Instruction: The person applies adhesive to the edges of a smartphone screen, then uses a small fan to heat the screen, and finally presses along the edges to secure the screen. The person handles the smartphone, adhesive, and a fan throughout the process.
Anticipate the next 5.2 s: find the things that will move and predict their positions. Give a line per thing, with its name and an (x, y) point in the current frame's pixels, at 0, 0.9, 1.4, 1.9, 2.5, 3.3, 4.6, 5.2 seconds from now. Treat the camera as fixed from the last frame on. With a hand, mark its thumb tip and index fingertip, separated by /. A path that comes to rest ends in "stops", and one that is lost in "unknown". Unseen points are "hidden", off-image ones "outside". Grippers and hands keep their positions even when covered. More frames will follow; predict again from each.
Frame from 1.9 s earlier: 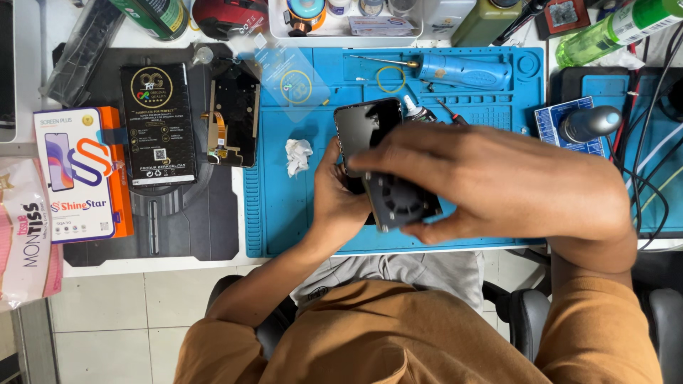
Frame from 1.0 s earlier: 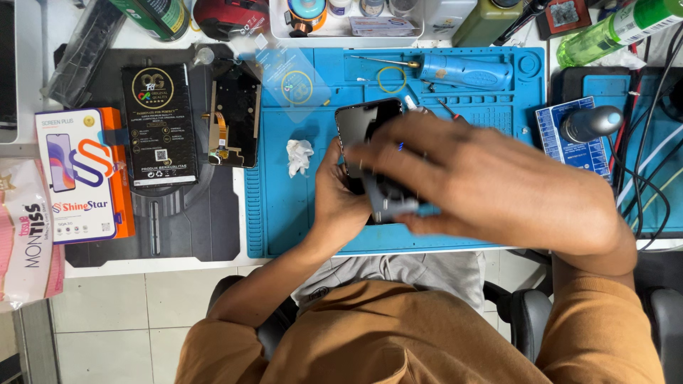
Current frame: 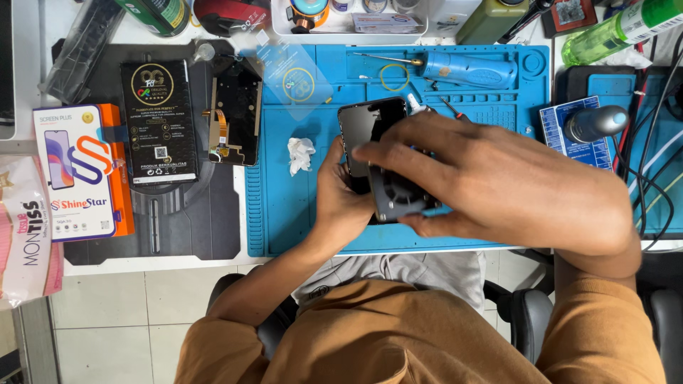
black smartphone: (363, 139) (365, 124) (358, 154) (354, 156) (359, 151) (377, 162) (392, 225) (381, 221)
small black square fan: (403, 189) (394, 180) (398, 145) (396, 148) (401, 171) hidden (360, 102) (360, 102)
left hand: (400, 183)/(372, 139) (405, 191)/(373, 138) (404, 181)/(375, 138) (406, 186)/(375, 141) (407, 185)/(376, 138) (399, 174)/(375, 140) (401, 244)/(376, 171) (397, 223)/(377, 195)
right hand: (414, 231)/(362, 153) (412, 221)/(364, 129) (406, 192)/(374, 96) (407, 197)/(371, 99) (414, 210)/(362, 126) unknown

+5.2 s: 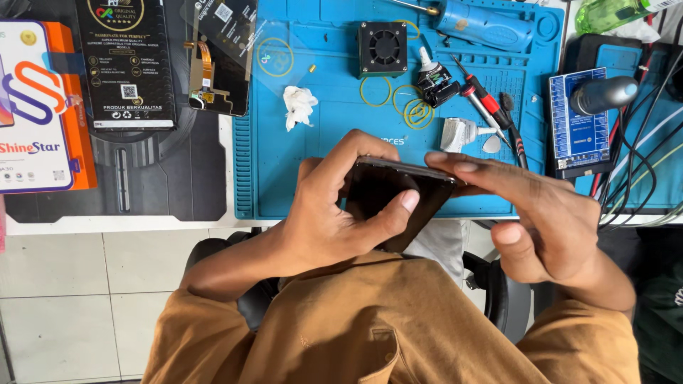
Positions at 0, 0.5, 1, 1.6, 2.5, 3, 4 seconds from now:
black smartphone: (395, 195) (393, 191) (392, 192) (393, 194) (397, 198) (400, 202) (394, 225)
left hand: (413, 199)/(391, 165) (419, 196)/(395, 164) (413, 198)/(394, 165) (416, 204)/(400, 169) (424, 205)/(407, 174) (426, 204)/(405, 175) (420, 191)/(409, 174)
right hand: (495, 220)/(470, 158) (467, 230)/(460, 169) (418, 241)/(422, 180) (420, 241)/(428, 183) (430, 245)/(442, 183) (443, 251)/(452, 187) (464, 263)/(456, 177)

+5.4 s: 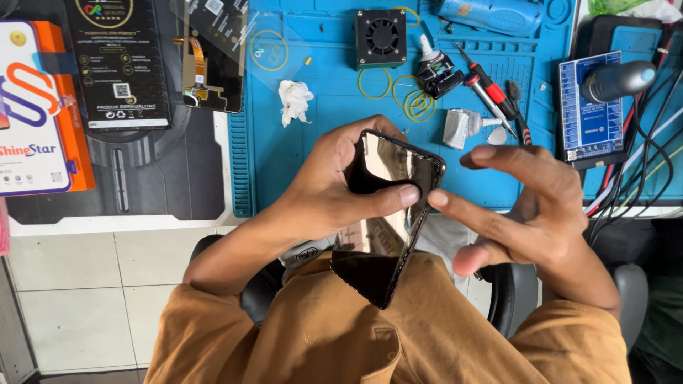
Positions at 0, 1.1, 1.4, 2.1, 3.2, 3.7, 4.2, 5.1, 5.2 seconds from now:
black smartphone: (386, 219) (387, 217) (388, 213) (387, 212) (377, 157) (381, 143) (391, 164) (402, 192) (403, 190)
left hand: (415, 200)/(408, 168) (411, 212)/(410, 155) (411, 212)/(412, 157) (413, 211)/(412, 158) (403, 159)/(372, 110) (413, 164)/(378, 99) (408, 180)/(407, 111) (413, 209)/(423, 135) (411, 208)/(422, 136)
right hand: (446, 278)/(439, 200) (452, 272)/(440, 183) (452, 270)/(441, 184) (467, 284)/(447, 180) (404, 223)/(487, 135) (406, 189)/(510, 142) (445, 248)/(500, 137) (462, 285)/(518, 168) (463, 297)/(508, 184)

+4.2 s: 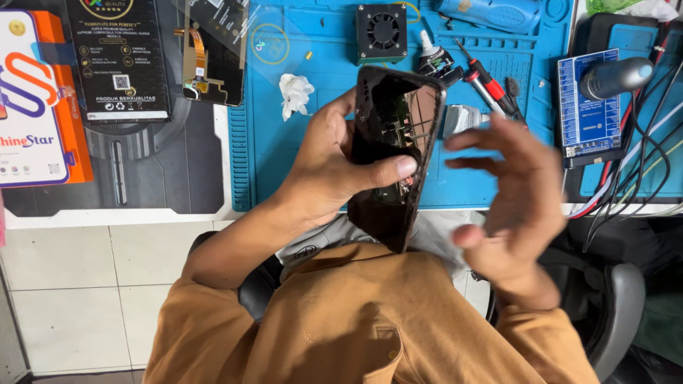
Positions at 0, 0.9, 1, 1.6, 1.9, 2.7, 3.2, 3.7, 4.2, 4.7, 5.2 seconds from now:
black smartphone: (393, 155) (404, 182) (405, 180) (404, 177) (405, 175) (401, 174) (401, 175) (403, 176) (390, 152) (378, 113) (383, 109)
left hand: (410, 170)/(408, 101) (415, 198)/(424, 125) (413, 196)/(423, 126) (419, 191)/(419, 118) (414, 190)/(417, 115) (412, 187)/(413, 118) (412, 188)/(412, 118) (415, 187)/(412, 118) (411, 157)/(388, 91) (408, 161)/(351, 79) (412, 158)/(386, 99)
right hand: (448, 236)/(502, 124) (465, 275)/(522, 151) (466, 287)/(512, 167) (474, 315)/(515, 179) (474, 290)/(528, 151) (465, 296)/(523, 190) (469, 286)/(514, 177) (476, 295)/(518, 171) (460, 218)/(579, 111) (409, 181)/(544, 132) (394, 178)/(527, 141)

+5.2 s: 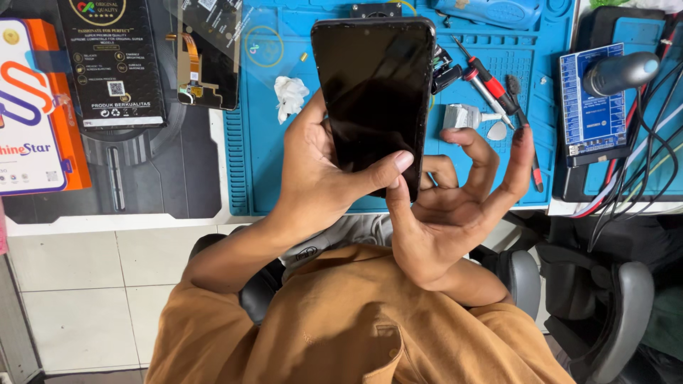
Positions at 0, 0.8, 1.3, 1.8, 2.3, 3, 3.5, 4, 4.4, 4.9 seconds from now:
black smartphone: (376, 109) (403, 140) (405, 139) (406, 143) (409, 141) (402, 140) (405, 140) (405, 140) (405, 139) (409, 144)
left hand: (405, 159)/(378, 99) (406, 188)/(398, 103) (406, 188)/(402, 103) (405, 193)/(406, 101) (407, 189)/(408, 108) (408, 183)/(405, 111) (407, 183)/(406, 105) stops
right hand: (389, 178)/(523, 140) (453, 272)/(604, 163) (450, 281)/(549, 192) (469, 266)/(548, 184) (465, 273)/(521, 192) (455, 336)/(494, 323) (480, 334)/(548, 303) (474, 308)/(555, 281) (485, 285)/(513, 219) (466, 272)/(562, 209)

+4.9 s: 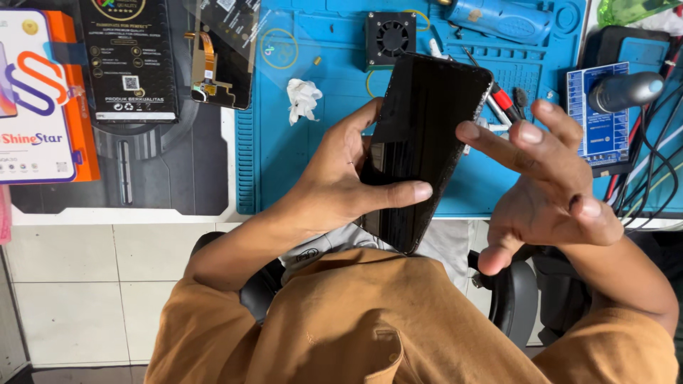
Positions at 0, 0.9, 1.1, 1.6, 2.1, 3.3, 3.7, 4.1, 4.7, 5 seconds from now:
black smartphone: (423, 149) (401, 135) (407, 133) (411, 138) (407, 137) (410, 137) (416, 143) (408, 137) (413, 140) (418, 143)
left hand: (420, 193)/(420, 113) (415, 172)/(404, 106) (418, 172)/(407, 103) (422, 175)/(415, 105) (421, 174)/(411, 107) (422, 176)/(415, 101) (425, 181)/(418, 104) (422, 175)/(412, 108) (422, 179)/(415, 109) (426, 180)/(417, 104)
right hand: (473, 277)/(574, 218) (478, 316)/(549, 258) (477, 298)/(545, 240) (480, 326)/(576, 251) (488, 307)/(545, 253) (497, 341)/(561, 281) (496, 303)/(578, 252) (525, 317)/(477, 216) (530, 325)/(569, 238) (507, 289)/(565, 212)

